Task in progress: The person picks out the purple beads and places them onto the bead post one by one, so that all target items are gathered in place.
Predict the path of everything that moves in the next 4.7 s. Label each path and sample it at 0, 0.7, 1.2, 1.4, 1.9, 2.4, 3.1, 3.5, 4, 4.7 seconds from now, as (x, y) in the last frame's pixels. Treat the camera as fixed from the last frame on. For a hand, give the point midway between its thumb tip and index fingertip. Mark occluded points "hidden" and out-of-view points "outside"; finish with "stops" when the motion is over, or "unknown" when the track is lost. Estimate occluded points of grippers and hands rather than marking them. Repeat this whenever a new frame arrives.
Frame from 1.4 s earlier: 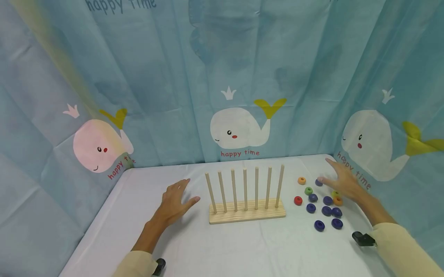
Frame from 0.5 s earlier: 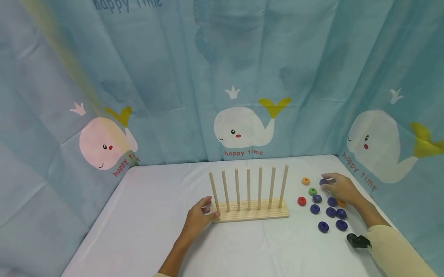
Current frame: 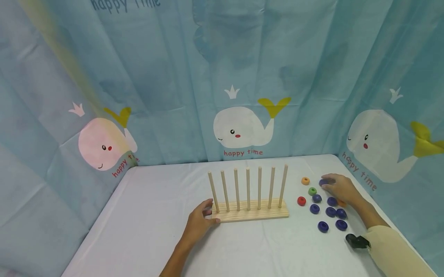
purple bead: (323, 182) (317, 174) (309, 168) (307, 165) (302, 161) (288, 162) (260, 170) (243, 174) (231, 175) (218, 174)
right hand: (321, 183) (315, 175) (306, 169) (305, 167) (301, 162) (286, 165) (258, 172) (239, 176) (228, 178) (214, 175)

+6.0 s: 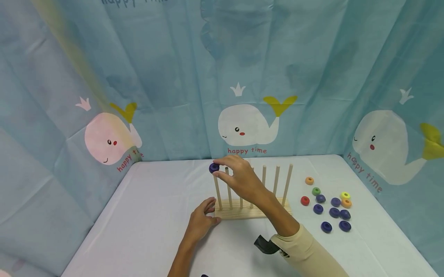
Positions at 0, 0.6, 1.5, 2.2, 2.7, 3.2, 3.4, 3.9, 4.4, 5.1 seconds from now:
purple bead: (214, 168) (221, 207) stops
right hand: (209, 170) (216, 168) (259, 176) (293, 185) (317, 190) (330, 191) (334, 193) (346, 197) (344, 203) (344, 209)

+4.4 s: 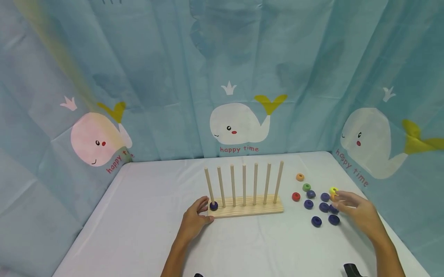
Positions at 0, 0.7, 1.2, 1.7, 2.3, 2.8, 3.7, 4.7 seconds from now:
purple bead: (334, 209) (334, 209) (335, 208) (336, 208) (336, 202) (329, 198) (306, 189) (270, 180)
right hand: (333, 198) (333, 204) (331, 208) (332, 210) (331, 202) (325, 199) (303, 190) (268, 183)

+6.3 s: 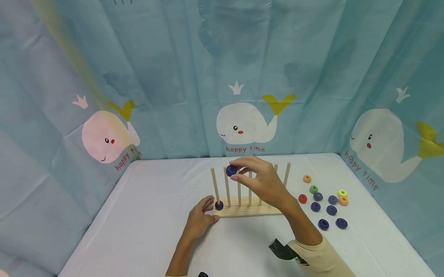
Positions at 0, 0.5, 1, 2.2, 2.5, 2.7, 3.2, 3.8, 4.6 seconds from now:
purple bead: (232, 171) (221, 168) (216, 168) (215, 185) (219, 202) stops
right hand: (227, 172) (218, 169) (211, 169) (209, 168) (213, 167) (218, 167) (238, 170) (262, 176) (296, 184)

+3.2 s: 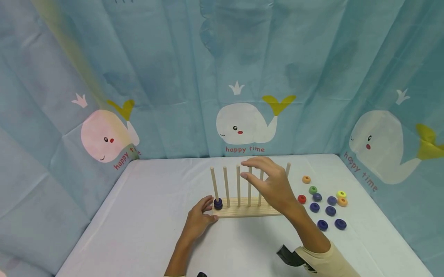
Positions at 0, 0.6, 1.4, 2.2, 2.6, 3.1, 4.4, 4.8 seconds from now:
right hand: (238, 171) (262, 177) (296, 185) (326, 198) (337, 203) (338, 211) (336, 222) (335, 222)

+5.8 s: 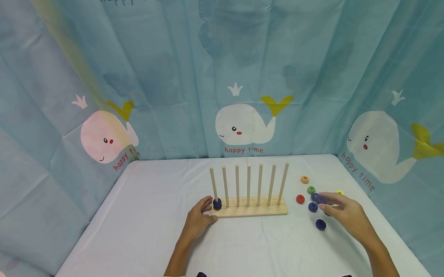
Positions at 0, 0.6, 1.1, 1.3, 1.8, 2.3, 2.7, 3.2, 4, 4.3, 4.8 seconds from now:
purple bead: (320, 199) (298, 190) (286, 186) (282, 184) (268, 178) (250, 173) (237, 170) (225, 169) (215, 169) (213, 168) (211, 166)
right hand: (317, 201) (295, 193) (282, 189) (279, 187) (265, 182) (247, 176) (233, 173) (221, 171) (211, 171) (207, 171) (206, 168)

